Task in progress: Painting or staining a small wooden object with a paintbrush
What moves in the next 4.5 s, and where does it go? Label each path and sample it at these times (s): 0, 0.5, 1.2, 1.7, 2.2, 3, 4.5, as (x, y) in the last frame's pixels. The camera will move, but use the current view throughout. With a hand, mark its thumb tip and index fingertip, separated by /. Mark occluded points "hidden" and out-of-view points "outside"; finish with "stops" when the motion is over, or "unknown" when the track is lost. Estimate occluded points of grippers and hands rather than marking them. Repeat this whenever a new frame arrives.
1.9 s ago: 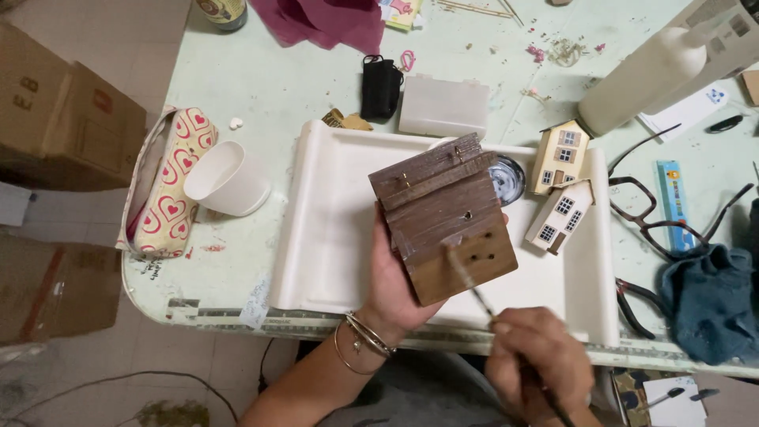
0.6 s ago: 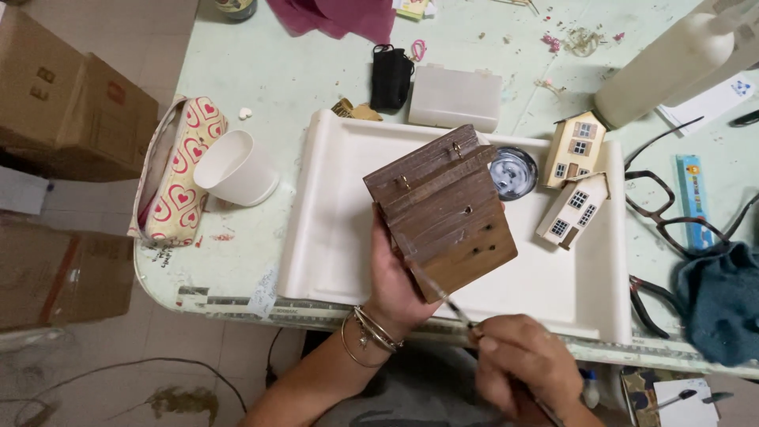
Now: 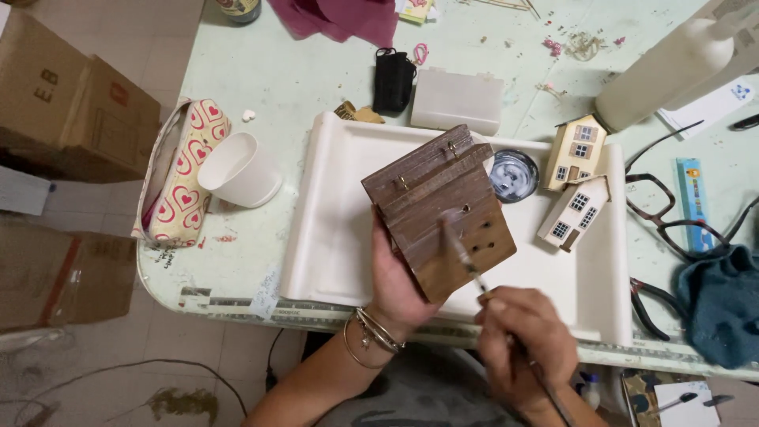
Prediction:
long black-handled paintbrush: (517, 343) (494, 381) (509, 378) (572, 330) (601, 321) (576, 334) (560, 336)
left hand: (378, 206)/(445, 192) (373, 207)/(442, 188) (369, 207)/(447, 179) (371, 208)/(448, 181) (372, 209)/(449, 180) (371, 210)/(444, 181) (380, 212)/(469, 189)
right hand: (486, 331)/(493, 320) (479, 377)/(489, 357) (492, 379)/(500, 364) (549, 312)/(553, 302) (562, 302)/(568, 292) (534, 314)/(544, 304) (513, 307)/(520, 293)

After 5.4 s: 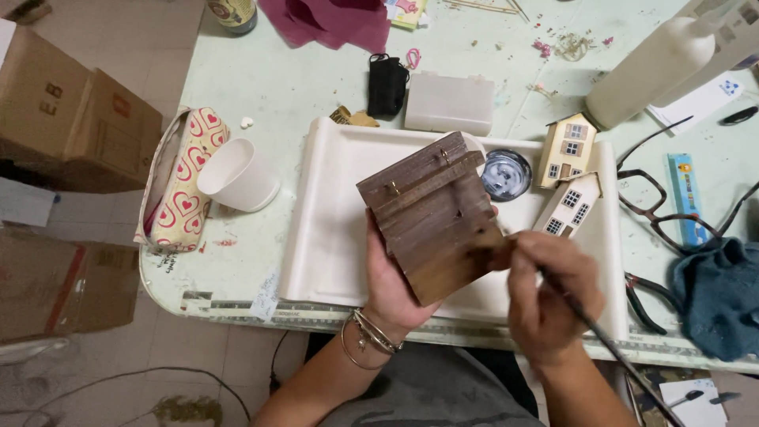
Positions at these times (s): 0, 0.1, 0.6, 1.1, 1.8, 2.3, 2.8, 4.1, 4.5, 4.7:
dark wooden key rack with hooks: (434, 218) (433, 219) (426, 220) (419, 219) (396, 232) stops
long black-handled paintbrush: (569, 301) (605, 290) (532, 352) (634, 302) (574, 210) (572, 234) (549, 341) (487, 383) (539, 340) (478, 389)
left hand: (371, 213)/(447, 195) (371, 213)/(444, 193) (363, 214)/(443, 187) (358, 216)/(432, 182) (340, 223)/(399, 195) (345, 225)/(399, 199) (342, 226)/(420, 194) (347, 222)/(426, 197) (343, 225)/(411, 195) (339, 228)/(403, 203)
right hand: (533, 261)/(534, 248) (557, 254)/(570, 247) (515, 325)/(517, 309) (599, 266)/(605, 262) (483, 172)/(483, 167) (488, 180)/(490, 173) (515, 327)/(519, 314) (462, 368)/(462, 352) (509, 322)/(516, 310) (453, 376)/(454, 361)

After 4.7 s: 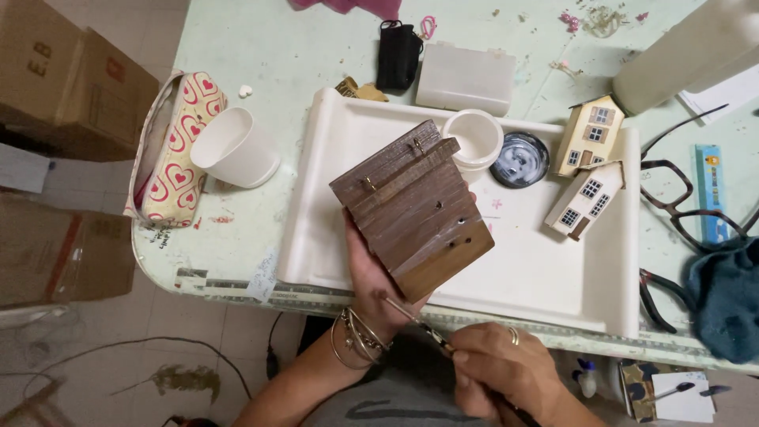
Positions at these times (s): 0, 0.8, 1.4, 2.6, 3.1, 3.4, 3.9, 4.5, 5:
long black-handled paintbrush: (490, 385) (558, 342) (579, 340) (634, 287) (580, 213) (579, 218) (593, 335) (537, 358) (491, 385)
left hand: (346, 209)/(416, 184) (348, 210)/(419, 178) (347, 208)/(427, 174) (347, 213)/(409, 181) (344, 205)/(402, 176) (347, 207)/(407, 178) (344, 211)/(394, 181) (338, 214)/(394, 177) (339, 215)/(389, 183)
right hand: (463, 370)/(466, 355) (527, 321)/(534, 310) (545, 317)/(550, 307) (589, 249)/(594, 235) (503, 160)/(501, 155) (503, 158)/(503, 156) (561, 314)/(565, 306) (512, 343)/(512, 329) (476, 375)/(477, 360)

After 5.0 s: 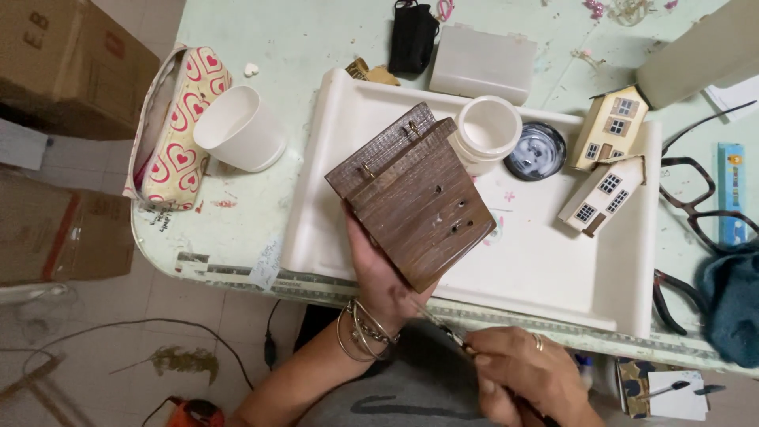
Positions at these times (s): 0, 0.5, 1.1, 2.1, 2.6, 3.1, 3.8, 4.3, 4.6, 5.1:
dark wooden key rack with hooks: (412, 197) (414, 196) (414, 198) (421, 201) (421, 201) (425, 207) (435, 208) (435, 210) (434, 209) (420, 198)
long black-handled paintbrush: (506, 384) (539, 354) (533, 339) (530, 316) (489, 358) (620, 328) (500, 370) (515, 345) (558, 358) (547, 356)
left hand: (349, 202)/(402, 171) (405, 229)/(381, 181) (356, 201)/(402, 178) (358, 205)/(415, 180) (372, 225)/(416, 182) (361, 204)/(430, 176) (378, 223)/(440, 227) (381, 217)/(438, 217) (373, 209)/(448, 200) (357, 199)/(419, 170)
right hand: (490, 373)/(492, 357) (499, 348)/(504, 331) (495, 331)/(500, 314) (484, 293)/(493, 281) (444, 335)/(449, 310) (595, 310)/(593, 287) (463, 349)/(478, 330) (478, 329)/(492, 311) (546, 346)/(547, 334) (531, 350)/(525, 346)

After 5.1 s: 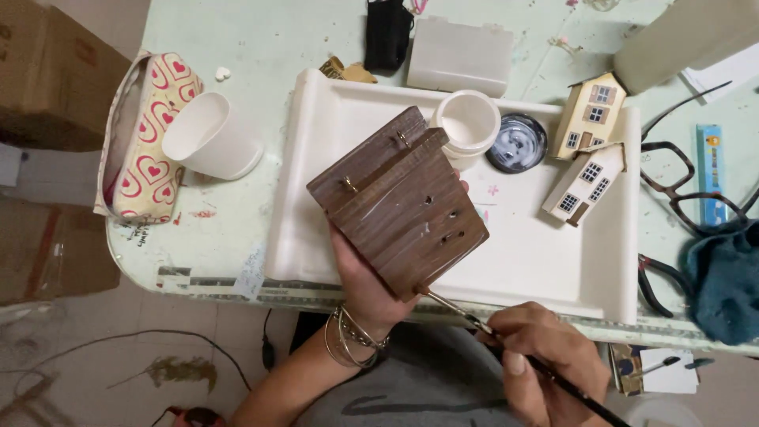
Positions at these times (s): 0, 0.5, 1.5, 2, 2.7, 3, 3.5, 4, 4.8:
long black-handled paintbrush: (530, 361) (547, 375) (576, 344) (608, 330) (540, 354) (565, 319) (592, 319) (548, 343) (462, 355)
left hand: (334, 208)/(396, 174) (368, 226)/(397, 174) (336, 210)/(397, 176) (336, 210)/(404, 174) (363, 221)/(402, 176) (338, 207)/(415, 172) (343, 213)/(414, 176) (336, 214)/(416, 176) (341, 213)/(389, 239)
right hand: (514, 356)/(508, 351) (532, 352)/(527, 340) (550, 310)/(543, 300) (565, 301)/(564, 291) (506, 322)/(501, 316) (522, 291)/(523, 282) (544, 291)/(545, 275) (515, 320)/(521, 300) (432, 332)/(425, 306)

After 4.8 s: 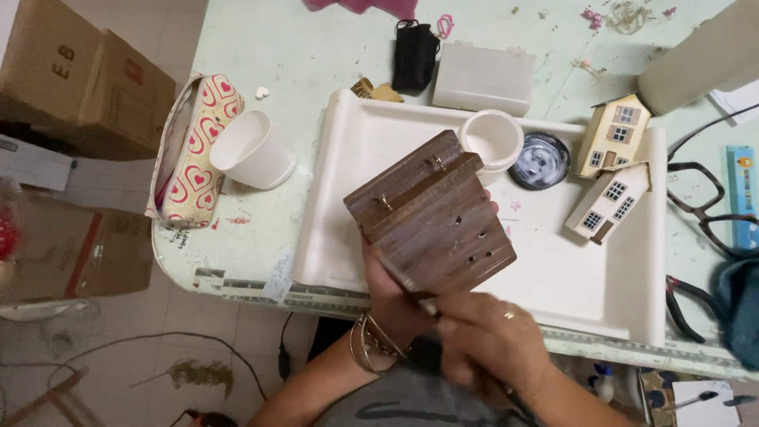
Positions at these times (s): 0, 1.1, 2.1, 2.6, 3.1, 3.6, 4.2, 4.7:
dark wooden key rack with hooks: (431, 222) (390, 209) (396, 205) (392, 205) (397, 217) (393, 237) (390, 268) (406, 281)
long black-handled paintbrush: (480, 363) (549, 389) (518, 404) (559, 385) (576, 371) (658, 349) (680, 318) (680, 316)
left hand: (367, 221)/(412, 247) (324, 220)/(392, 186) (324, 223)/(391, 175) (318, 218)/(398, 171) (322, 219)/(414, 172) (328, 217)/(397, 196) (351, 215)/(432, 218) (375, 213)/(449, 223)
right hand: (452, 339)/(445, 313) (537, 382)/(542, 370) (492, 409)/(496, 385) (545, 377)/(545, 367) (547, 373)/(549, 358) (691, 395)/(677, 336) (680, 325)/(655, 309) (647, 311)/(627, 290)

